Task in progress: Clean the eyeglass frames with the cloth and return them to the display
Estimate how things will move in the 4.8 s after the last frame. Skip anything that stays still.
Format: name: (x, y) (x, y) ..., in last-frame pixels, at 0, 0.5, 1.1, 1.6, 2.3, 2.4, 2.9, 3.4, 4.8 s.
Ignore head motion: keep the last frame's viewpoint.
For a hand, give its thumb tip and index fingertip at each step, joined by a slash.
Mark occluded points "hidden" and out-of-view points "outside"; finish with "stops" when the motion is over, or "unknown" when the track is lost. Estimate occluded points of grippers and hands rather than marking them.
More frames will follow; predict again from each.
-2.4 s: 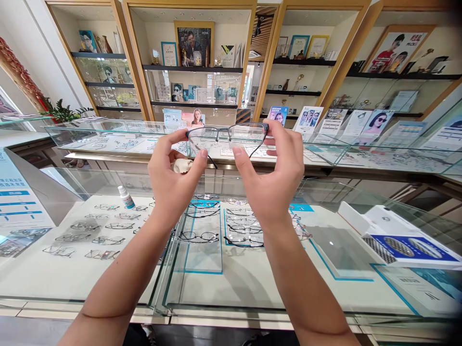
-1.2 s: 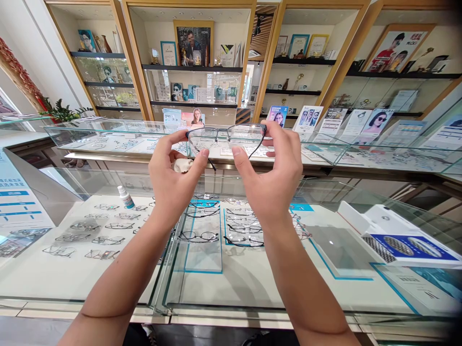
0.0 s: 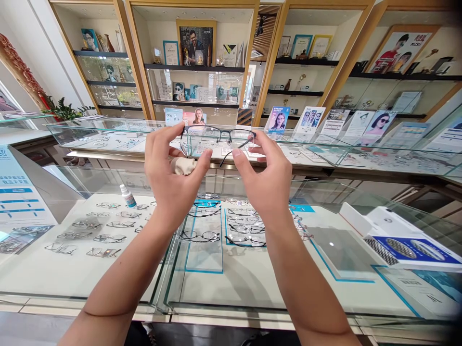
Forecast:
left hand: (210, 153)/(188, 126) (211, 150)/(187, 124) (210, 149)/(177, 122) (210, 150)/(174, 124) (210, 153)/(174, 124) (212, 153)/(174, 125) (214, 156)/(174, 126) (217, 155)/(178, 126) (218, 158)/(178, 130)
right hand: (233, 151)/(246, 132) (236, 150)/(256, 123) (230, 155)/(254, 122) (228, 155)/(250, 124) (270, 143)/(261, 131) (271, 142)/(262, 133) (270, 139)/(256, 133) (269, 137)/(257, 132) (261, 139)/(252, 139)

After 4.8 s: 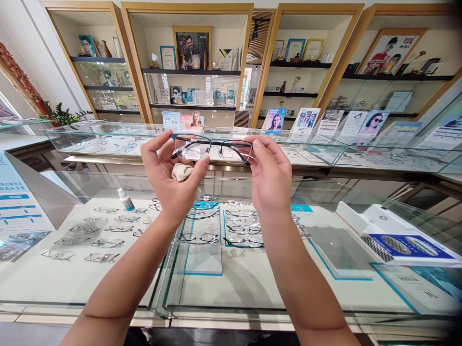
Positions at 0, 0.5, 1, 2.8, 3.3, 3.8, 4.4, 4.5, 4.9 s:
dark half-rim eyeglasses: (212, 148) (211, 148) (221, 160) (211, 177) (202, 219) (202, 223) (202, 224) stops
beige cleaning cloth: (182, 172) (181, 172) (187, 170) (168, 206) (178, 225) hidden hidden hidden hidden
left hand: (212, 161)/(173, 134) (210, 158)/(174, 136) (219, 168)/(202, 129) (205, 173)/(204, 174) (200, 217)/(201, 216) (201, 227)/(202, 219) (199, 229)/(200, 222) (199, 229)/(200, 221) (200, 213)/(201, 208)
right hand: (253, 141)/(245, 142) (252, 143)/(245, 147) (240, 150)/(235, 154) (235, 154)/(233, 172) (244, 153)/(247, 174) (246, 161)/(240, 172) (232, 153)/(236, 164) (233, 153)/(235, 163) (231, 152)/(232, 162)

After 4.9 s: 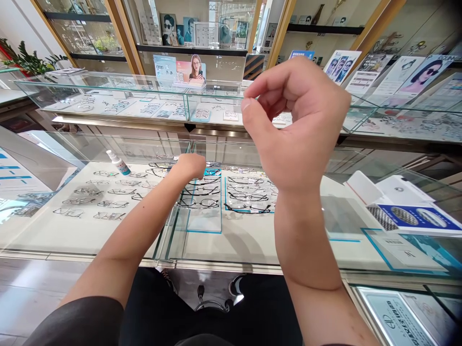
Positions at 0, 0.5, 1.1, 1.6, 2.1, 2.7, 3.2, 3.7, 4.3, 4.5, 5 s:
beige cleaning cloth: hidden hidden (167, 159) (171, 162) (170, 160) (164, 120) (167, 122) (170, 123) (173, 157) (171, 158) (169, 156)
left hand: (199, 180)/(201, 174) (202, 175)/(204, 174) (205, 113)/(201, 123) (207, 106)/(201, 119) (210, 110)/(203, 118) (207, 111)/(199, 118) (210, 116)/(203, 121) (212, 122)/(208, 125) (216, 123)/(207, 129) (216, 119)/(206, 126) (207, 106)/(195, 115)
right hand: (244, 82)/(243, 104) (236, 93)/(232, 111) (229, 112)/(226, 118) (210, 127)/(221, 130) (210, 130)/(217, 133) (219, 124)/(224, 128) (221, 129)/(226, 131) (218, 133)/(221, 134) (220, 138)/(225, 134) (220, 137)/(231, 135) (227, 131)/(243, 130)

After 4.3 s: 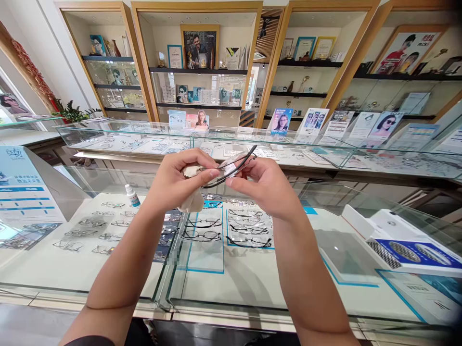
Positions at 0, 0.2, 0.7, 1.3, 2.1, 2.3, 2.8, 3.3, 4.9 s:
thin dark eyeglasses with tag: (229, 168) (228, 167) (227, 162) (218, 152) (221, 158) (223, 159) (223, 159) (220, 159) (219, 166)
beige cleaning cloth: (192, 194) (192, 194) (190, 193) (186, 193) (193, 198) (194, 199) (194, 199) (197, 198) (177, 214)
left hand: (222, 173)/(216, 176) (221, 171)/(215, 174) (216, 162)/(208, 166) (208, 157)/(202, 161) (222, 166)/(216, 167) (224, 168)/(217, 168) (226, 169)/(217, 171) (225, 164)/(218, 167) (219, 170)/(223, 175)
right hand: (224, 181)/(227, 178) (224, 181)/(232, 179) (229, 177)/(239, 176) (259, 147)/(258, 147) (256, 149)/(255, 150) (228, 158)/(239, 137) (230, 160)/(243, 128) (247, 162)/(244, 128) (213, 175)/(209, 176)

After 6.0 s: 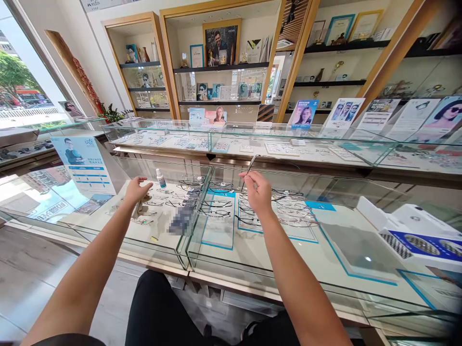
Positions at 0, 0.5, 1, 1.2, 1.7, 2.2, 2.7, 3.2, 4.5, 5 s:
thin dark eyeglasses with tag: (248, 175) (247, 176) (250, 175) (243, 177) (228, 186) (226, 187) (236, 180) (236, 180) (237, 184) (240, 182)
small white spray bottle: (161, 178) (162, 178) (203, 166) (204, 175) (208, 183) (210, 185) (215, 191) (214, 191) hidden (168, 176)
left hand: (153, 183)/(147, 180) (168, 178)/(164, 177) (208, 171)/(207, 168) (204, 168)/(208, 182) (212, 175)/(212, 192) (212, 176)/(215, 194) (220, 184)/(217, 201) (221, 186)/(214, 201) unknown
right hand: (247, 176)/(238, 179) (245, 177)/(237, 181) (246, 177)/(239, 180) (240, 179)/(234, 183) (223, 187)/(220, 197) (221, 188)/(216, 197) (235, 180)/(227, 185) (235, 180)/(228, 187) (241, 184)/(238, 194) (244, 182)/(240, 193)

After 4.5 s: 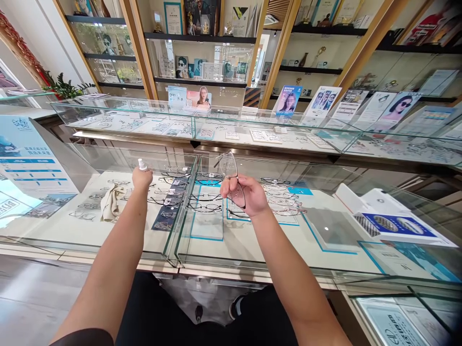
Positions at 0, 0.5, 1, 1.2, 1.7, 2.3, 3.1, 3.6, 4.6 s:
thin dark eyeglasses with tag: (232, 179) (235, 176) (234, 177) (234, 177) (233, 173) (225, 177) (243, 166) stops
beige cleaning cloth: (113, 202) (113, 202) (111, 208) (134, 199) (219, 176) (215, 178) (217, 203) (220, 225) (211, 184)
right hand: (237, 178)/(233, 190) (240, 177)/(235, 188) (238, 178)/(233, 189) (238, 177)/(233, 188) (235, 175)/(228, 184) (223, 181)/(218, 191) (243, 168)/(236, 175) stops

